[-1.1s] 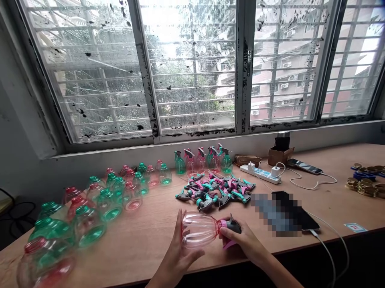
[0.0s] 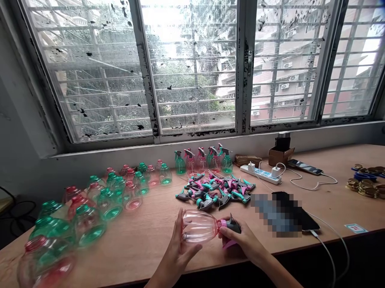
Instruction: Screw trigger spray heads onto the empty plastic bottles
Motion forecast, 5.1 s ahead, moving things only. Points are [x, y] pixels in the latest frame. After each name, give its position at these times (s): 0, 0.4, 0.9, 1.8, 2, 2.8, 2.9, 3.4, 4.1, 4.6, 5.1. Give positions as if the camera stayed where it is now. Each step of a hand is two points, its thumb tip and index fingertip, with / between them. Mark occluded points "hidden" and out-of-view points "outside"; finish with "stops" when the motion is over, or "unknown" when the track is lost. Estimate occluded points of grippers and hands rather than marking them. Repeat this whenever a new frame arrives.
left hand: [196, 242]/[181, 210] [195, 241]/[182, 212] [197, 242]/[182, 211] [195, 241]/[182, 211] [196, 241]/[181, 211] [194, 233]/[189, 214] [194, 233]/[190, 214] [195, 238]/[185, 212] [197, 242]/[182, 211] stops

